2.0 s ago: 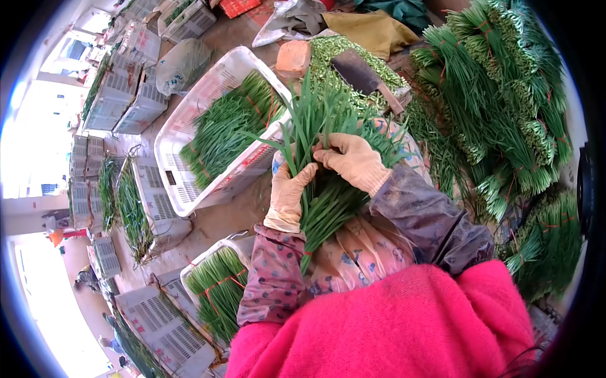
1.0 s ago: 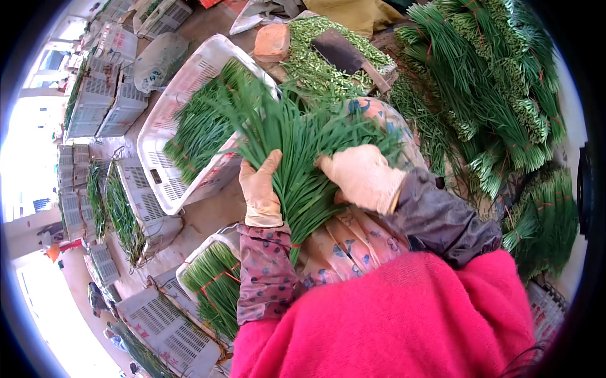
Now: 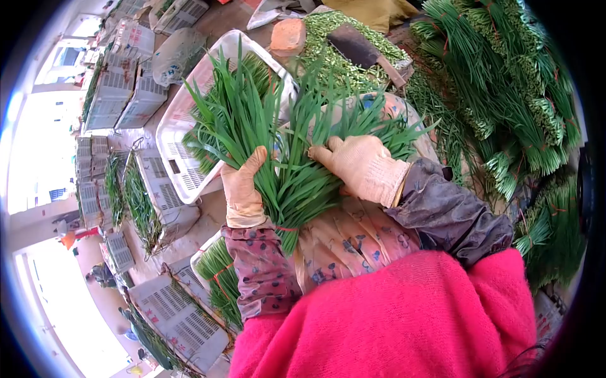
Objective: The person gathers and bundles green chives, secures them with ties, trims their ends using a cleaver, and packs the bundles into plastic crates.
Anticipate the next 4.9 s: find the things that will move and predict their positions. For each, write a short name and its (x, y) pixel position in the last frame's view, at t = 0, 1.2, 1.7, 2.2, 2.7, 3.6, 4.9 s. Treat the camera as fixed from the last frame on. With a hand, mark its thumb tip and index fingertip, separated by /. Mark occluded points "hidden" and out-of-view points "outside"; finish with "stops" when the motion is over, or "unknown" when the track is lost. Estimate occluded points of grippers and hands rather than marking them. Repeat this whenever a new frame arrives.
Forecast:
bundle of green chives with a red tie: (289, 180) (314, 156) (329, 159) (354, 163) (346, 173) (329, 164) (331, 177)
left hand: (263, 149)/(254, 138) (300, 212)/(288, 164) (305, 231)/(293, 182) (346, 186)/(311, 122) (350, 191)/(317, 128) (307, 151)/(299, 134) (325, 153)/(313, 139)
right hand: (349, 183)/(321, 152) (405, 108)/(406, 75) (343, 174)/(342, 168) (386, 196)/(380, 164) (351, 156)/(357, 155) (362, 201)/(361, 180) (314, 132)/(312, 128)

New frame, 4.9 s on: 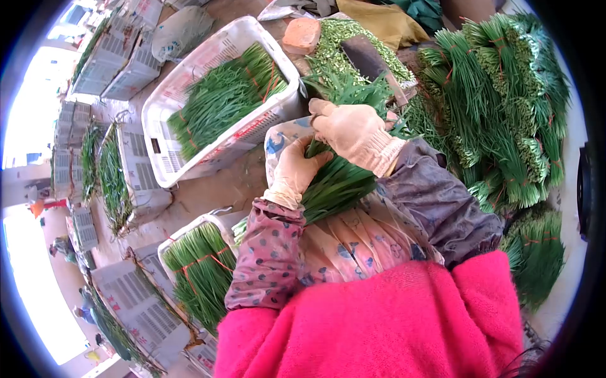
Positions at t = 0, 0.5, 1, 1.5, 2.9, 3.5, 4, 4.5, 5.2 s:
bundle of green chives with a red tie: (331, 180) (335, 177) (344, 180) (329, 184) (302, 197) (307, 191) (336, 200) (342, 189) (302, 162)
left hand: (329, 155)/(317, 139) (332, 149)/(322, 130) (342, 161)/(327, 134) (284, 154)/(293, 147) (221, 230)/(236, 211) (232, 227)/(235, 213) (255, 225)/(238, 190) (338, 172)/(332, 158) (282, 144)/(283, 135)
right hand: (325, 131)/(323, 126) (349, 153)/(345, 113) (351, 143)/(336, 123) (347, 151)/(341, 133) (278, 254)/(270, 254) (275, 223)/(246, 191) (351, 214)/(344, 205) (368, 202)/(358, 181) (378, 144)/(376, 115)

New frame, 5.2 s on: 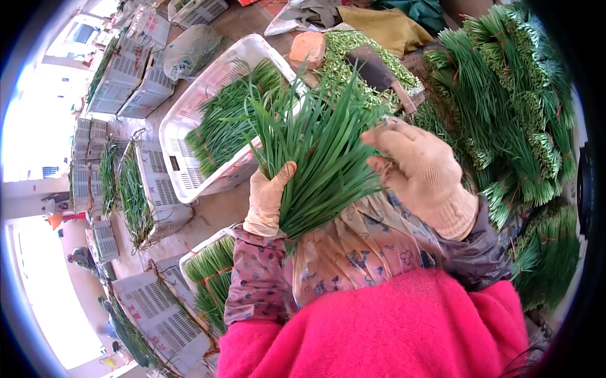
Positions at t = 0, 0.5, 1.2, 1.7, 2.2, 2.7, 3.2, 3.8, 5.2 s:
bundle of green chives with a red tie: (312, 180) (313, 188) (319, 186) (344, 186) (332, 209) (320, 201) (287, 194) (306, 194) (260, 172)
left hand: (292, 163)/(293, 155) (303, 174)/(297, 162) (312, 168)/(305, 157) (349, 197)/(335, 155) (316, 269)/(312, 242) (300, 240)/(289, 212) (227, 208)/(254, 168) (290, 221)/(291, 158) (300, 188)/(268, 121)
right hand: (379, 161)/(375, 134) (320, 171)/(326, 161) (325, 156)/(333, 142) (420, 92)/(426, 80) (389, 216)/(376, 175) (388, 209)/(372, 192) (403, 197)/(398, 180) (280, 161)/(268, 151) (335, 147)/(331, 120)

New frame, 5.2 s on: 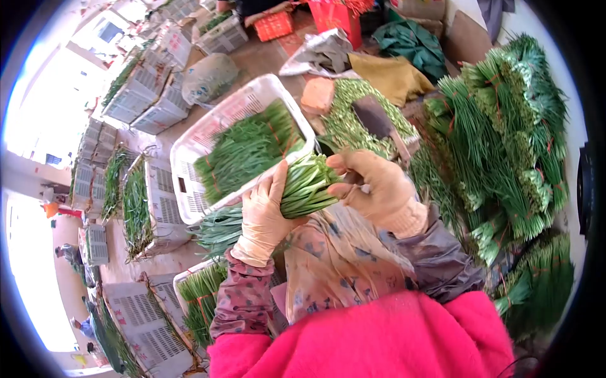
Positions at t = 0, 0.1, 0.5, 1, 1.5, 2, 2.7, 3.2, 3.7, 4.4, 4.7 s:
bundle of green chives with a red tie: (270, 203) (284, 212) (308, 220) (305, 221) (307, 223) (311, 217) (307, 217) (308, 222) (296, 212) (292, 204) (306, 192)
left hand: (302, 221)/(282, 161) (314, 230)/(295, 174) (323, 239)/(279, 197) (277, 211)/(302, 201) (328, 240)/(297, 197) (327, 238)/(289, 193) (328, 237)/(284, 196) (325, 236)/(306, 197) (317, 230)/(274, 194) (325, 223)/(274, 181) (367, 257)/(361, 222)
right hand: (335, 188)/(334, 166) (342, 181)/(342, 166) (378, 198)/(372, 191) (344, 226)/(332, 217) (358, 223)/(355, 215) (376, 209)/(364, 199) (365, 220)/(360, 211) (366, 216)/(365, 210) (393, 224)/(389, 207) (298, 202)/(309, 169) (362, 143)/(351, 121)

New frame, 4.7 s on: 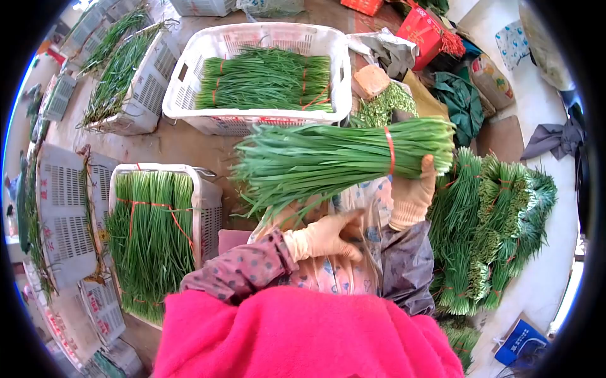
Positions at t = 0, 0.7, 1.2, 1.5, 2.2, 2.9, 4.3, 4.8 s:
bundle of green chives with a red tie: (341, 159) (316, 130) (342, 138) (352, 139) (344, 152) (317, 147) (102, 178) (104, 245)
left hand: (359, 253)/(364, 216) (301, 133)/(321, 125) (341, 145)/(334, 131) (345, 144)/(345, 133) (330, 140)/(335, 131) (294, 125)/(306, 128) (122, 200)/(92, 176) (116, 253)/(89, 237)
right hand: (431, 157)/(423, 131) (381, 184)/(380, 159) (331, 173)/(353, 138) (356, 140)/(367, 124) (374, 116)/(368, 118) (399, 116)/(383, 121) (104, 220)/(96, 127) (221, 203)/(219, 187)

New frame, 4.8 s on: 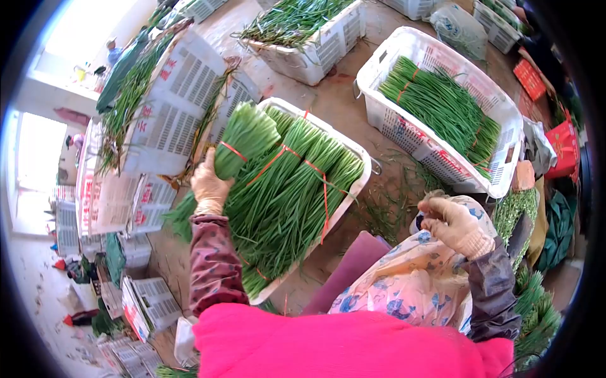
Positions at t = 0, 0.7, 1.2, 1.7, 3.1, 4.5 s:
bundle of green chives with a red tie: (223, 165) (250, 157) (248, 152) (252, 150) (248, 154) (252, 150)
left hand: (230, 181)/(210, 147) (286, 139)/(288, 126) (306, 134)/(312, 125) (303, 133)/(299, 130) (267, 145)/(251, 118) (274, 133)/(268, 126)
right hand: (426, 225)/(426, 207) (413, 236)/(415, 222) (416, 238)/(416, 222) (416, 236)/(415, 222) (416, 234)/(415, 220) (410, 221)/(411, 210)

